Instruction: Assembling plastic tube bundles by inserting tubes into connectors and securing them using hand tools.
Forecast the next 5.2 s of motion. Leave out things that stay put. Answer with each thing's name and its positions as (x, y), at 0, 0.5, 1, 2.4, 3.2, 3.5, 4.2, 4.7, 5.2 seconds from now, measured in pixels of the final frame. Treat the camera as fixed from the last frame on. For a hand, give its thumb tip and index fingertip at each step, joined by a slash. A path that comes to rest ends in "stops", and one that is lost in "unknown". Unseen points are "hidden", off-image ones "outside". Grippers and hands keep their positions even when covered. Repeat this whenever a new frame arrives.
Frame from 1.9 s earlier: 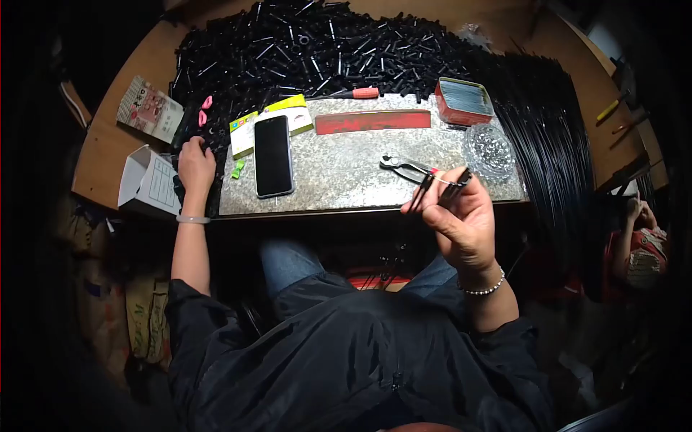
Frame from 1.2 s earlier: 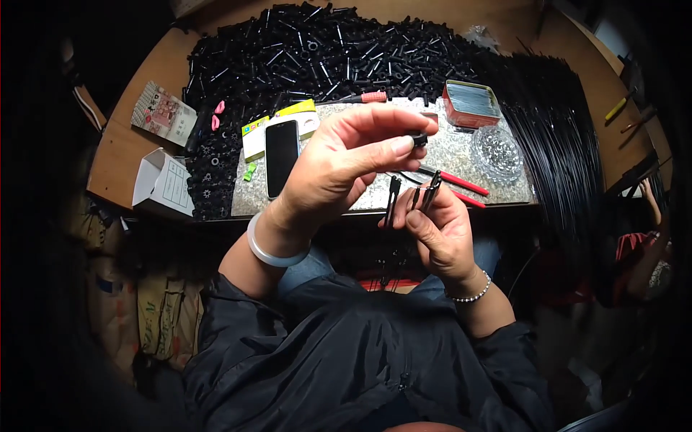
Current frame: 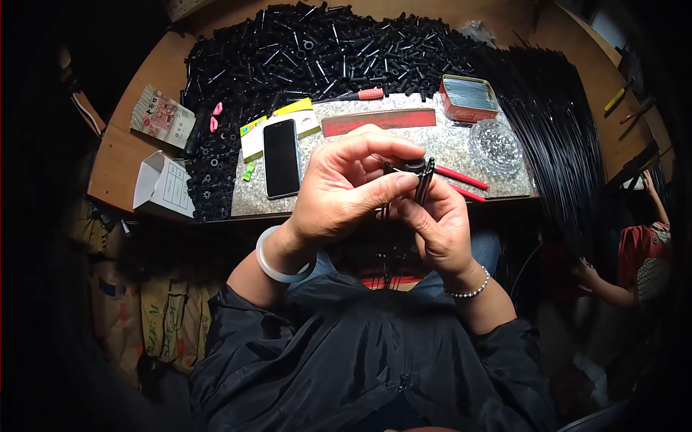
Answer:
bundle of thin black rods: (402, 211) (407, 216) (408, 213) (401, 179) (358, 214) (332, 203) (345, 181) (348, 182) (354, 198)
black plastic ring connector: (413, 166) (418, 178) (415, 174) (401, 159) (359, 193) (328, 188) (346, 165) (349, 167) (354, 183)
red-handled pincers: (440, 178) (440, 178) (440, 178) (440, 178) (440, 178) (440, 178) (439, 193) (429, 197) (421, 225)
left hand: (407, 186)/(417, 151) (401, 195)/(409, 168) (406, 194)/(393, 97) (415, 188)/(422, 117) (394, 173)/(411, 172) (368, 171)/(381, 160) (366, 151)/(386, 150) (371, 154)/(388, 151) (378, 166)/(397, 163)
right hand: (401, 204)/(398, 188) (415, 204)/(399, 199) (417, 213)/(392, 199) (391, 201)/(383, 191) (396, 224)/(421, 168) (410, 216)/(426, 203) (468, 219)/(465, 199) (463, 230)/(477, 216) (452, 278)/(440, 249)

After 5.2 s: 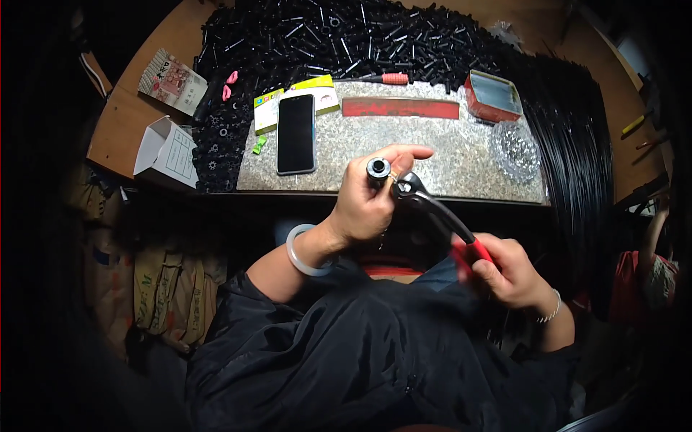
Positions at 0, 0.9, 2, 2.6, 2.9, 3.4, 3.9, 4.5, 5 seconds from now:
bundle of thin black rods: (376, 183) (387, 187) (393, 192) (373, 187) (381, 193) (395, 196) (391, 204) (422, 213) (417, 224)
black plastic ring connector: (378, 167) (389, 171) (396, 177) (371, 170) (381, 178) (394, 181) (390, 188) (425, 197) (420, 209)
red-handled pincers: (441, 219) (443, 215) (455, 215) (500, 144) (504, 141) (510, 136) (513, 134) (548, 151) (495, 248)
left hand: (407, 152)/(425, 152) (421, 161)/(435, 160) (426, 161)/(437, 154) (409, 153)/(420, 152) (418, 162)/(429, 160) (432, 168)/(442, 166) (430, 173)/(440, 171) (458, 184)/(467, 182) (457, 200)/(463, 198)
right hand: (466, 277)/(456, 246) (466, 253)/(450, 210) (479, 248)/(458, 229) (513, 166)/(517, 165) (521, 156)/(524, 155) (519, 152)/(526, 154) (530, 154)/(529, 150) (515, 151)/(512, 169) (464, 199)/(472, 189)

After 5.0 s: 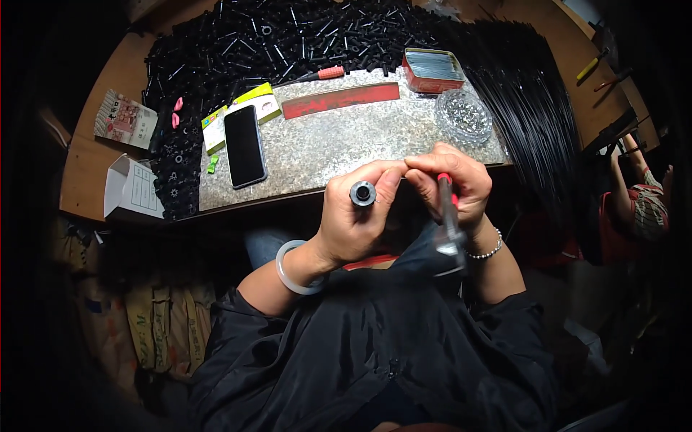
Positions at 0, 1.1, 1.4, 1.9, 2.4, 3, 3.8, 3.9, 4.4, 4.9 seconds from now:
bundle of thin black rods: (362, 208) (357, 200) (348, 185) (328, 167) (325, 168) (283, 131) hidden hidden hidden hidden
black plastic ring connector: (362, 193) (358, 184) (348, 168) (324, 149) (323, 151) (270, 107) hidden hidden hidden hidden
red-handled pincers: (448, 216) (392, 279) (413, 127) (402, 184) (402, 189) (413, 142) (432, 149) stops
left hand: (397, 176)/(405, 173) (405, 185)/(400, 148) (386, 160)/(391, 134) (355, 127)/(375, 117) (353, 128)/(377, 129) (325, 99)/(352, 96) (184, 204)/(152, 180) (163, 240)/(145, 226) (266, 330)/(243, 327) outside/(609, 371)
right hand: (405, 174)/(411, 163) (367, 208)/(377, 183) (375, 161)/(379, 133) (432, 221)/(411, 199) (422, 223)/(407, 208) (430, 178)/(429, 165) (393, 193)/(384, 183) (387, 197)/(378, 188) (369, 208)/(359, 201) (435, 183)/(440, 172)

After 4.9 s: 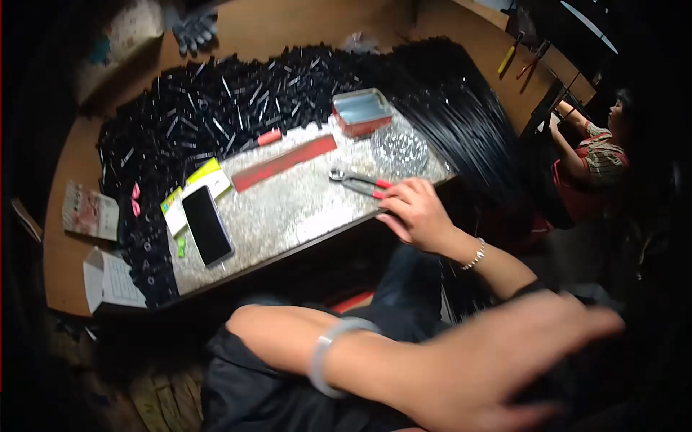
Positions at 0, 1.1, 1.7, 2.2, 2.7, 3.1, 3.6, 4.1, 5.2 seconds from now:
bundle of thin black rods: hidden hidden hidden hidden hidden (504, 100) (511, 99) (499, 67) (273, 120)
left hand: (537, 417)/(590, 320) (318, 257)/(351, 237) (338, 256)/(348, 246) (333, 261)/(342, 253) (333, 255)/(342, 248) (336, 256)/(345, 248) (345, 260)/(356, 251) (379, 197)/(340, 137) (191, 103)/(179, 96)
right hand: (385, 218)/(387, 207) (487, 108)/(488, 111) (493, 138)/(498, 137) (490, 127)/(496, 123) (479, 117)/(484, 111) (502, 99)/(505, 102) (516, 105)/(520, 106) (510, 76)/(513, 74) (469, 160)/(473, 169)

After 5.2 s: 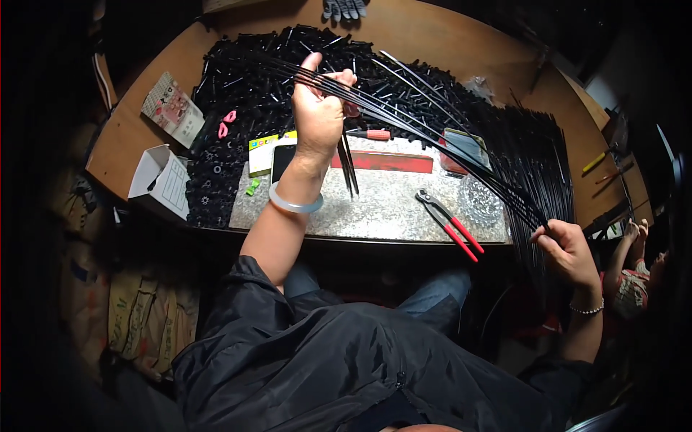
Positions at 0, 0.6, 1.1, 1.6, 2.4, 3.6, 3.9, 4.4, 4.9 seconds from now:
bundle of thin black rods: (416, 130) (403, 138) (405, 153) (408, 152) (380, 158) (431, 156) (434, 165) (474, 163) (388, 203)
single thin black rod: hidden hidden hidden hidden hidden (524, 170) (461, 183) hidden hidden
left hand: (350, 74)/(336, 61) (431, 137)/(434, 112) (434, 152)/(440, 137) (432, 146)/(437, 131) (403, 149)/(403, 125) (460, 156)/(459, 132) (461, 170)/(465, 158) (398, 205)/(410, 195) (394, 227)/(421, 186)
right hand: (539, 237)/(538, 246) (505, 187)/(502, 189) (468, 182)/(463, 185) (462, 179)/(470, 183) (437, 250)/(427, 201) (531, 178)/(523, 174) (477, 216)/(471, 196) (491, 263)/(479, 278) (406, 257)/(403, 258)

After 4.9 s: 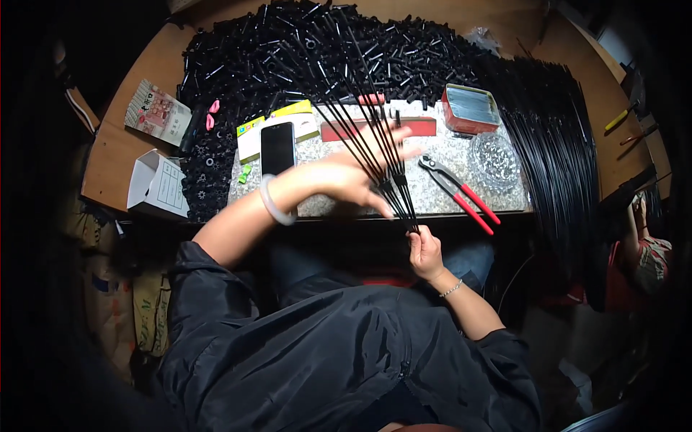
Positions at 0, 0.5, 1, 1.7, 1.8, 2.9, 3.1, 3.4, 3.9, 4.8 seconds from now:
bundle of thin black rods: (387, 173) (386, 187) stops
short thin metal wire: hidden hidden hidden (403, 117) (402, 116) (399, 117) (399, 118) (397, 116) (391, 116) (384, 114)
left hand: (392, 202)/(417, 153) (387, 231)/(420, 219) (390, 227)/(423, 221) stops
right hand: (412, 231)/(409, 232) (419, 255)/(418, 246) (470, 109)/(472, 104) (412, 115)/(413, 114) (411, 116)/(413, 114) unknown

